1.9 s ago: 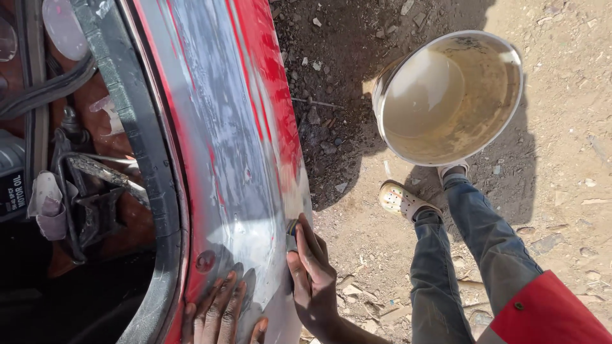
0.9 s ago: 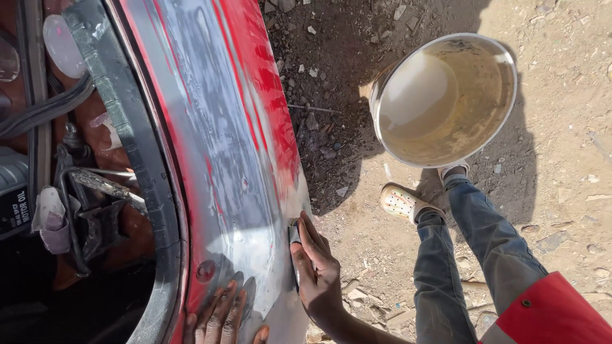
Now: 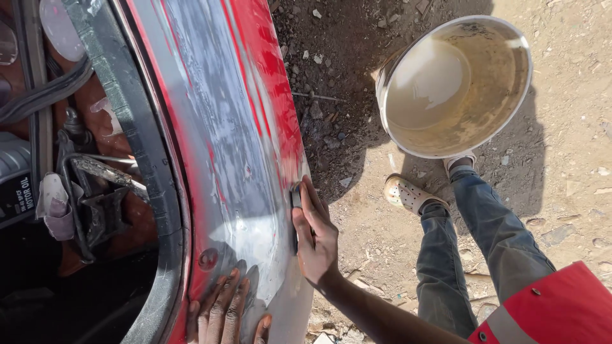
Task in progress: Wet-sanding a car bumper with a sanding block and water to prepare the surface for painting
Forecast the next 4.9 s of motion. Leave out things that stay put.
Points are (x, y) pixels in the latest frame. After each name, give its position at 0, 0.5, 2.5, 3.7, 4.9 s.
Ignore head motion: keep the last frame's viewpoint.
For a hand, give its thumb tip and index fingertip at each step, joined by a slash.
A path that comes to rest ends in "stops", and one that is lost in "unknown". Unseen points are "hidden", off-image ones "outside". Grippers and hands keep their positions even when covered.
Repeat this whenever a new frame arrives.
blue sanding block wrapped in dark sandpaper: (296, 212) (294, 235) (372, 179) (305, 239) (304, 249)
left hand: (266, 312)/(245, 280) (265, 313)/(244, 282) (239, 310)/(240, 302) (259, 324)/(234, 290) (260, 324)/(235, 289)
right hand: (296, 215)/(303, 187) (293, 245)/(300, 215) (384, 170)/(363, 151) (306, 248)/(315, 218) (302, 257)/(312, 230)

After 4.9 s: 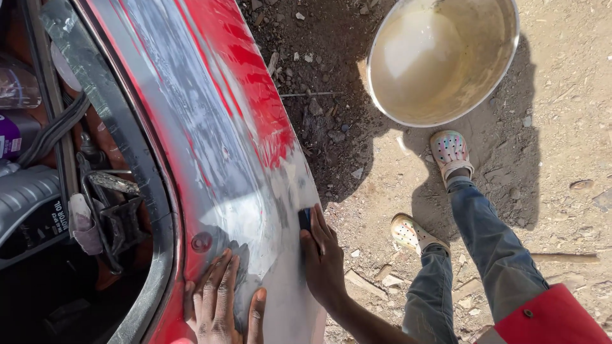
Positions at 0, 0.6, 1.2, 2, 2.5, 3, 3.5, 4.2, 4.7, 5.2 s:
blue sanding block wrapped in dark sandpaper: (307, 226) (316, 258) (318, 224) (315, 244) (315, 255) (316, 228) (322, 204) (324, 270) (323, 268) (321, 240)
left hand: (261, 290)/(235, 258) (261, 288)/(236, 256) (265, 288)/(240, 260) (119, 195)/(91, 173) (130, 69)/(90, 98) (126, 73)/(88, 107) (129, 67)/(88, 103) (131, 66)/(81, 97) (129, 67)/(80, 99) (137, 65)/(84, 95)
right hand: (305, 233)/(313, 208) (317, 270)/(324, 242) (317, 235)/(321, 211) (313, 249)/(321, 218) (315, 268)/(319, 243) (317, 245)/(323, 219) (321, 222)/(326, 194) (326, 289)/(330, 262) (322, 284)/(329, 259) (320, 259)/(327, 230)

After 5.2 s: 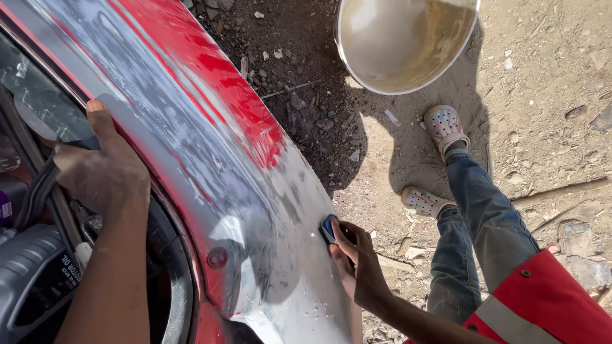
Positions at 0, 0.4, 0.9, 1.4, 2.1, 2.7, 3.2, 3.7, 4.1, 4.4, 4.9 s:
blue sanding block wrapped in dark sandpaper: (330, 231) (325, 258) (312, 232) (305, 197) (323, 279) (311, 231) (305, 200) (304, 196) (304, 199) (317, 213) (308, 192)
left hand: (97, 108)/(53, 152) (98, 111)/(61, 156) (92, 107)/(46, 153) (100, 115)/(51, 151) (91, 107)/(69, 155) (94, 113)/(69, 159) (88, 110)/(47, 155) (89, 110)/(50, 158) (88, 111)/(58, 160) (91, 111)/(64, 160) (92, 113)/(45, 156)
right hand: (334, 249)/(333, 220) (331, 278)/(331, 245) (317, 252)/(316, 221) (308, 213)/(309, 188) (325, 300)/(326, 265) (314, 251)/(315, 221) (309, 215)/(308, 189) (309, 212)/(307, 185) (312, 219)/(311, 193) (325, 229)/(320, 202) (311, 205)/(310, 181)

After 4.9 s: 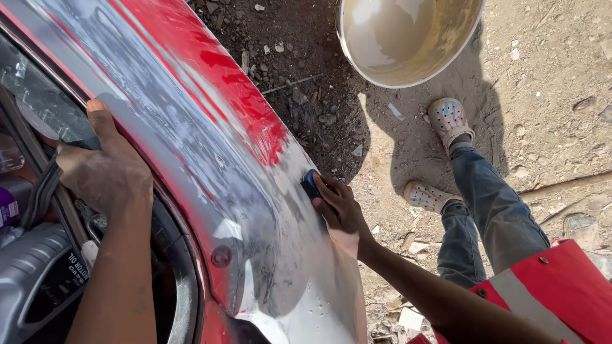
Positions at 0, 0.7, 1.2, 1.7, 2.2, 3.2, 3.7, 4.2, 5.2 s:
blue sanding block wrapped in dark sandpaper: (313, 186) (323, 215) (318, 198) (313, 190) (304, 174) (297, 159) (306, 190) (299, 212) (261, 218)
left hand: (98, 107)/(53, 151) (94, 97)/(65, 144) (96, 103)/(70, 153) (101, 106)/(67, 150) (93, 104)/(59, 152) (95, 105)/(65, 157) (93, 108)/(77, 160) (90, 104)/(67, 145) (88, 106)/(84, 148)
right hand: (316, 200)/(315, 176) (330, 231)/(327, 206) (326, 215)/(318, 191) (318, 204)/(312, 180) (308, 186)/(303, 162) (301, 170)/(297, 147) (312, 204)/(308, 180) (299, 231)/(298, 198) (266, 243)/(253, 210)

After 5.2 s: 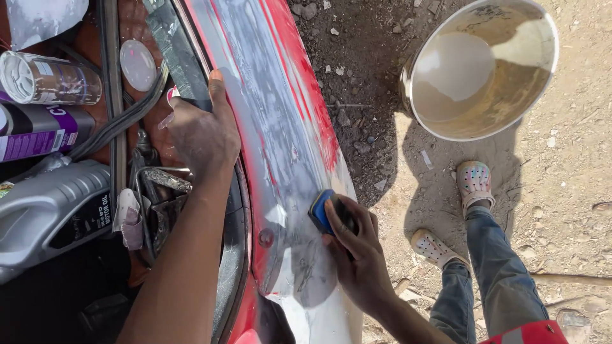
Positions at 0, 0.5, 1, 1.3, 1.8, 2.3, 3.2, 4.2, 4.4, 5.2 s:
blue sanding block wrapped in dark sandpaper: (330, 214) (335, 256) (350, 291) (354, 213) (461, 187) (499, 139) (524, 198) (463, 123) (437, 141) (363, 200)
stained white plastic bucket: (480, 70) (480, 70) (480, 70) (480, 70) (480, 70) (483, 75) (486, 132) stops
left hand: (214, 74)/(187, 107) (212, 73)/(192, 111) (215, 71)/(183, 104) (211, 75)/(170, 104) (211, 81)/(173, 111) (217, 85)/(192, 116) (209, 84)/(174, 114) unknown
right hand: (328, 237)/(325, 204) (335, 283)/(337, 248) (348, 318)/(355, 284) (351, 225)/(354, 201) (478, 165)/(443, 167) (484, 122)/(498, 135) (511, 186)/(539, 207) (452, 129)/(465, 125) (446, 139)/(444, 137) (360, 211)/(362, 187)

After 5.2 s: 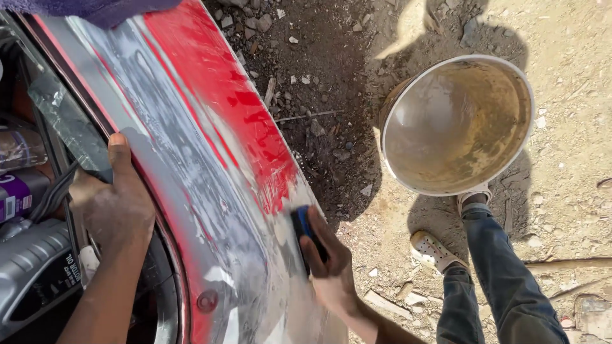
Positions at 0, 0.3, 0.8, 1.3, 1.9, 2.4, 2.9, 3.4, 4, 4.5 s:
blue sanding block wrapped in dark sandpaper: (309, 235) (309, 240) (307, 229) (310, 260) (311, 312) (306, 277) (321, 218) (314, 261) (354, 276) (362, 285)
left hand: (114, 134)/(92, 179) (115, 136)/(90, 171) (115, 133)/(90, 172) (112, 131)/(81, 169) (114, 131)/(75, 155) (117, 130)/(85, 164) (100, 138)/(109, 176) (108, 137)/(83, 167) (110, 136)/(99, 171) (110, 137)/(87, 172)
right hand: (305, 250)/(309, 220) (307, 258)/(310, 226) (303, 245)/(307, 218) (306, 273)/(311, 242) (302, 315)/(310, 278) (302, 281)/(306, 248) (317, 219)/(322, 202) (313, 256)/(317, 228) (364, 265)/(359, 243) (368, 275)/(355, 245)

